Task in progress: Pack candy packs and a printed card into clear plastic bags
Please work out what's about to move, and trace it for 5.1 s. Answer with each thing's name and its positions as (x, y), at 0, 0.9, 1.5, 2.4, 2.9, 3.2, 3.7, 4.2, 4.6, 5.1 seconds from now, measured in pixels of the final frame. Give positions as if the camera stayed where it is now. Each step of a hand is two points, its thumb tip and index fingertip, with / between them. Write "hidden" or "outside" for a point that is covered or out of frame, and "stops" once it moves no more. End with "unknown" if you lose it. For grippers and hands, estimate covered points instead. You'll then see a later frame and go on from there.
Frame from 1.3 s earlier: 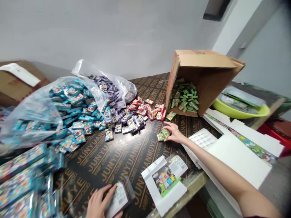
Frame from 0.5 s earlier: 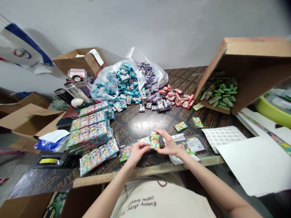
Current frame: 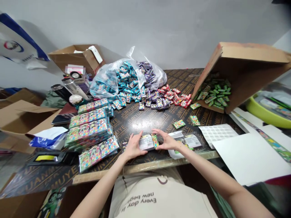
clear bag with candy packs and card: (144, 143) (149, 146) (150, 146) (152, 146) (151, 145) (151, 145) (148, 146) (148, 148) (141, 144) (137, 140)
green candy pack: (179, 124) (179, 124) (179, 124) (179, 124) (174, 123) stops
left hand: (146, 152)/(143, 131) (145, 130)/(144, 130) (147, 132)/(147, 132) (150, 136)/(153, 136) (147, 135)/(149, 132) (147, 135)/(149, 134) (144, 134)/(144, 135) (147, 133)/(144, 136) (141, 139)/(142, 127) (146, 151)/(148, 143)
right hand: (157, 150)/(153, 131) (155, 130)/(153, 127) (155, 129)/(154, 129) (159, 138)/(154, 134) (175, 133)/(173, 132) (175, 133)/(174, 134) (161, 124)/(163, 126) (144, 131)/(148, 131) (166, 130)/(166, 128) (169, 135)/(169, 136)

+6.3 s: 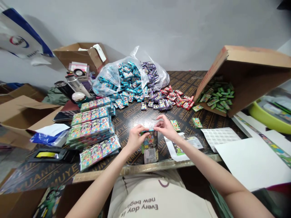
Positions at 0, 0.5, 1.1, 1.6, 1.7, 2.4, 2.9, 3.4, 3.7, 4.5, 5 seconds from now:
clear bag with candy packs and card: (151, 147) (150, 147) (150, 147) (122, 141) (101, 151) (99, 149) stops
white sticker sheet: (178, 148) (178, 148) (178, 148) (178, 148) (178, 148) (174, 136) (167, 134) (163, 138) (161, 144) (164, 154) (163, 155)
left hand: (149, 133)/(150, 131) (147, 133)/(149, 134) (151, 134)/(146, 135) (124, 150)/(125, 141) (117, 153)/(119, 143) (150, 139)/(153, 138) (161, 142)/(154, 129) (157, 144)/(151, 135) (155, 141)/(154, 139) (159, 142)/(157, 146) (157, 145)/(155, 146)
right hand: (154, 129)/(157, 121) (154, 123)/(156, 123) (148, 130)/(151, 130) (169, 119)/(168, 114) (176, 127)/(176, 123) (184, 127)/(180, 126) (183, 140)/(184, 131) (174, 142)/(170, 137) (171, 142)/(170, 141) (167, 143)/(167, 143) (160, 143)/(159, 143)

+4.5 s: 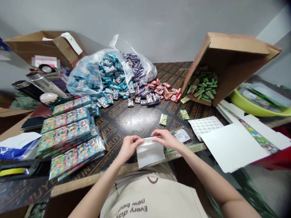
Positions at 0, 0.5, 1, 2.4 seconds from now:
white sticker sheet: (150, 152) (151, 153) (149, 149) (163, 139)
left hand: (144, 141)/(143, 145) (143, 143)/(141, 145) (140, 140)/(140, 142) (156, 131)/(153, 131)
right hand: (153, 140)/(154, 140) (147, 141)/(145, 141) (154, 136)/(155, 137) (172, 131)/(173, 131)

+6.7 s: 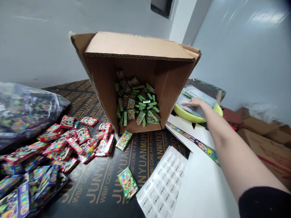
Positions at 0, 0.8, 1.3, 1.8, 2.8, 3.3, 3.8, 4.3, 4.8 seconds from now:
stack of clear bags with printed cards: hidden (213, 124) hidden hidden hidden hidden hidden hidden outside

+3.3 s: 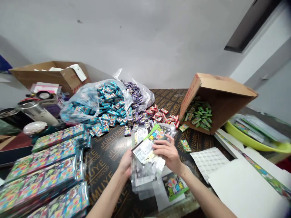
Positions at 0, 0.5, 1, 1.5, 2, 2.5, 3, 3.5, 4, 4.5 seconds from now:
stack of clear bags with printed cards: (149, 153) (177, 132) (148, 146) (146, 151) (145, 145) (157, 142) (161, 144) stops
clear bag with printed card: hidden hidden hidden hidden hidden hidden (149, 159) (136, 215) outside (126, 199)
left hand: (141, 146)/(146, 145) (141, 145)/(140, 143) (131, 136)/(131, 130) (133, 162)/(133, 144) (139, 151)/(132, 141) (152, 156)/(148, 144) (145, 171)/(131, 156) outside/(134, 192) (127, 204)/(133, 193) (124, 189)/(124, 200)

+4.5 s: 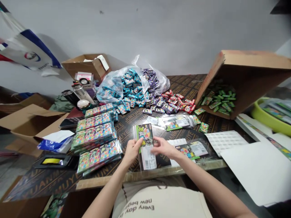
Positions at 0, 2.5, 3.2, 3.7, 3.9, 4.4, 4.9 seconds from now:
clear bag with printed card: (146, 146) (159, 155) (155, 158) (155, 157) (154, 158) (142, 146) (140, 142)
left hand: (145, 139)/(145, 148) outside/(108, 214) (153, 151)/(154, 147) (152, 150)/(153, 152) (153, 157)/(155, 154) (122, 145)/(120, 140) (109, 157)/(116, 149)
right hand: (150, 148)/(147, 141) (166, 138)/(163, 137) (162, 145)/(159, 142) (161, 148)/(158, 147) (166, 151)/(161, 147) (149, 142)/(146, 140) (126, 113)/(116, 105)

